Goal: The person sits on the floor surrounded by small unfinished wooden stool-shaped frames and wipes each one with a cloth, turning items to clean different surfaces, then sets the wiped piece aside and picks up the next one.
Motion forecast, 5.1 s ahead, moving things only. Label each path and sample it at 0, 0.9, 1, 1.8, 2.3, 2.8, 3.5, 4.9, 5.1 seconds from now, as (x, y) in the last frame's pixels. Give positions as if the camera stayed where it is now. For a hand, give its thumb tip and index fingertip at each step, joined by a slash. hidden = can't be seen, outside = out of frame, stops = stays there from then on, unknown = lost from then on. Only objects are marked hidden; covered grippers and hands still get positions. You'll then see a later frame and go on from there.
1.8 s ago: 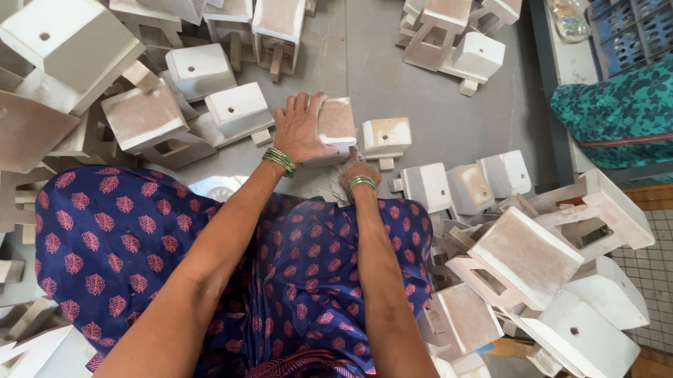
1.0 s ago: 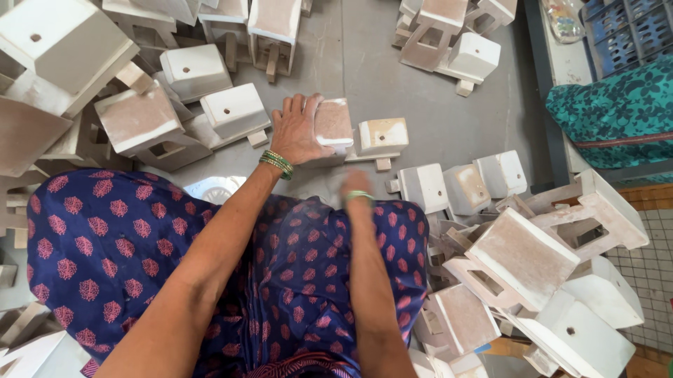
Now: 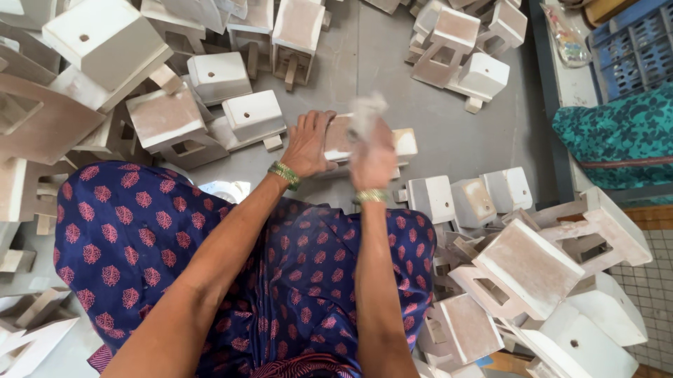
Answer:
grey wiping cloth: (367, 116) (306, 167) (324, 181) (355, 173) (335, 184) (350, 188) (345, 189) (309, 202) (294, 203)
left hand: (333, 168)/(332, 115) (314, 155)/(312, 117) (293, 141)/(298, 108) (324, 175)/(331, 115) (321, 170)/(328, 116) (321, 168)/(329, 117) (332, 163)/(329, 117) (299, 183)/(284, 169) (291, 192)/(276, 185)
right hand: (362, 139)/(371, 114) (318, 193)/(306, 167) (338, 207)/(333, 176) (353, 169)/(365, 169) (336, 172)/(352, 163) (361, 173)/(368, 170) (353, 180)/(369, 175) (312, 206)/(319, 195) (321, 201)/(317, 198)

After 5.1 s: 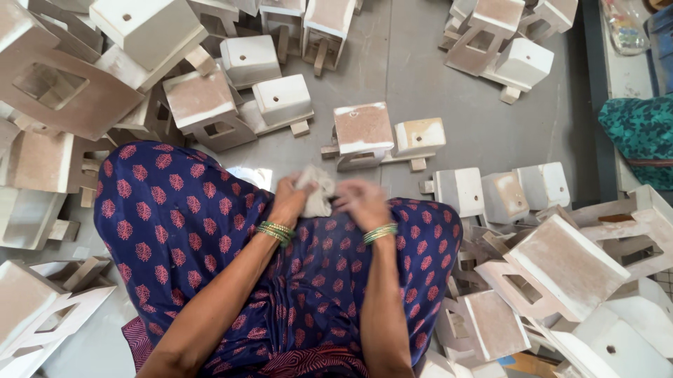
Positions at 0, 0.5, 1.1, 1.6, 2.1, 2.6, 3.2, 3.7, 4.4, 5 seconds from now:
grey wiping cloth: (317, 190) (326, 148) (322, 144) (307, 163) (324, 157) (341, 92) (348, 152) (356, 133) (399, 173) (389, 160)
left hand: (315, 179)/(300, 172) (332, 162)/(344, 141) (317, 152)/(325, 144) (300, 161)/(309, 157) (317, 161)/(327, 156) (328, 110)/(331, 72) (329, 158)/(349, 131) (336, 156)/(357, 127) (381, 158)/(360, 124) (364, 159)/(359, 100)
right hand: (344, 190)/(340, 186) (332, 155)/(355, 119) (333, 154)/(355, 119) (331, 155)/(354, 119) (331, 156)/(354, 122) (356, 152)/(409, 125) (353, 155)/(401, 120) (353, 156)/(397, 121) (428, 159)/(433, 138) (395, 166)/(381, 153)

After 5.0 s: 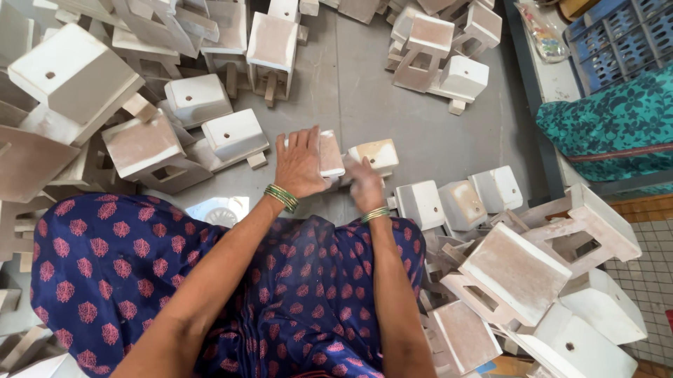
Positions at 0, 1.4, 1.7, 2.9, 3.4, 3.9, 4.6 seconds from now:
wooden toy engine with yellow-stained hood: (333, 163) (335, 204) stops
grey wiping cloth: (354, 178) (305, 176) (319, 184) (354, 181) (364, 181) (352, 193) (398, 179)
left hand: (329, 181)/(316, 125) (320, 244)/(324, 217) (322, 244)/(326, 218) (320, 249)/(323, 219) stops
right hand: (361, 184)/(346, 172) (308, 178)/(304, 167) (335, 186)/(316, 174) (353, 167)/(342, 160) (375, 180)/(364, 173) (349, 180)/(350, 178) (411, 170)/(412, 160)

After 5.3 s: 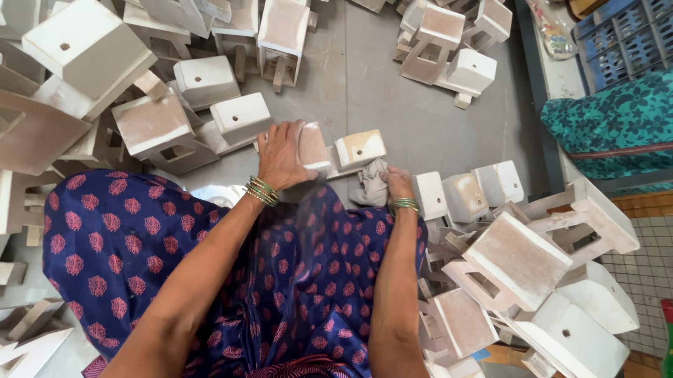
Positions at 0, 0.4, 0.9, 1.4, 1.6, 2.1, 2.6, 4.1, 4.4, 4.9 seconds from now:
grey wiping cloth: (371, 184) (365, 176) (341, 173) (339, 168) (340, 171) (339, 173) (338, 179) (337, 182) (336, 178) (332, 180)
right hand: (381, 169)/(386, 161) (374, 155)/(384, 152) (347, 149)/(361, 142) (329, 164)/(323, 152) (330, 167)/(321, 151) (304, 139)/(303, 132) (319, 156)/(309, 147) (332, 169)/(327, 145) (331, 160)/(329, 140) (336, 168)/(337, 155)

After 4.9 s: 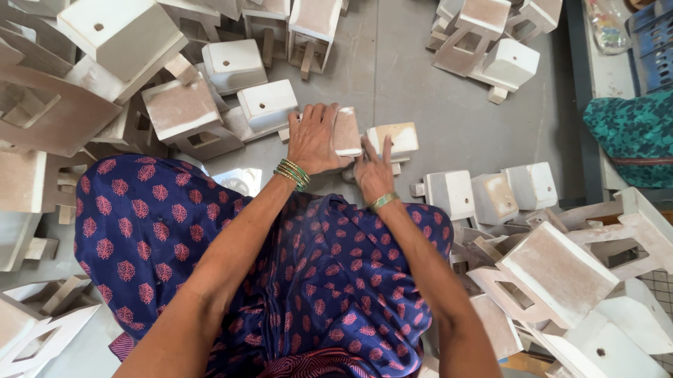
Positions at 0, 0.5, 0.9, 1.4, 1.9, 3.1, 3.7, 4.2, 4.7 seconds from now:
wooden toy engine with yellow-stained hood: (352, 140) (355, 139) (352, 140) (354, 140) (353, 152) (349, 148) (343, 147) (340, 149) (356, 150)
grey wiping cloth: (352, 171) (362, 183) (346, 107) (332, 132) (353, 143) (354, 178) (357, 158) (382, 163) (365, 182)
left hand: (348, 162)/(336, 107) (346, 164)/(329, 91) (333, 166)/(309, 109) (328, 168)/(305, 111) (331, 167)/(309, 131) (320, 141)/(303, 125) (312, 140)/(296, 126) (311, 145)/(294, 126) (329, 178)/(306, 122)
right hand: (358, 159)/(359, 146) (365, 185)/(372, 166) (317, 127)/(331, 97) (330, 166)/(320, 145) (331, 166)/(329, 152) (355, 189)/(359, 175) (352, 177)/(351, 159) (374, 174)/(377, 159) (362, 177)/(366, 165)

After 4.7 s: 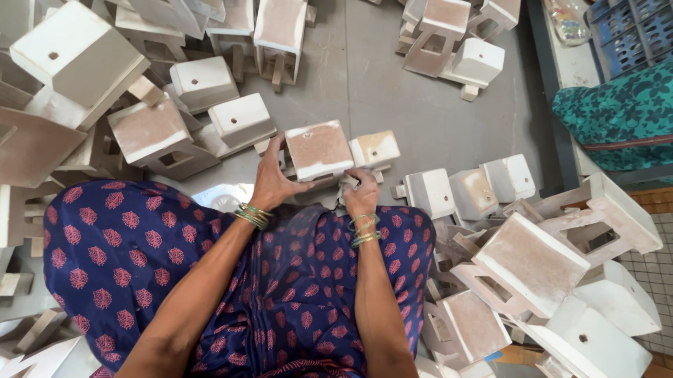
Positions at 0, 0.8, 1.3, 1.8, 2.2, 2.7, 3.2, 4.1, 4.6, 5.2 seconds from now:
wooden toy engine with yellow-stained hood: (335, 156) (347, 63) (365, 41) (329, 112) (396, 110) (430, 93) (446, 84) stops
grey wiping cloth: (350, 188) (349, 177) (340, 180) (330, 180) (323, 181) (318, 187) (318, 176) (331, 183) (313, 207) (316, 210)
wooden toy engine with white hood: (544, 293) (544, 293) (544, 293) (544, 293) (544, 293) (544, 293) (544, 293) (490, 227) (321, 128) (319, 157)
left hand: (312, 187)/(285, 133) (361, 109)/(307, 80) (378, 80)/(333, 40) (309, 152)/(293, 97) (362, 135)/(370, 77) (404, 103)/(425, 51) (434, 265)/(499, 213) (437, 245)/(425, 160) (320, 141)/(276, 97) (308, 182)/(276, 134)
right hand: (347, 183)/(349, 171) (358, 182)/(362, 170) (348, 186)/(349, 172) (336, 188)/(336, 173) (331, 188)/(329, 175) (323, 190)/(316, 176) (318, 185)/(317, 172) (335, 181)/(334, 172) (317, 199)/(315, 196) (316, 214)/(317, 202)

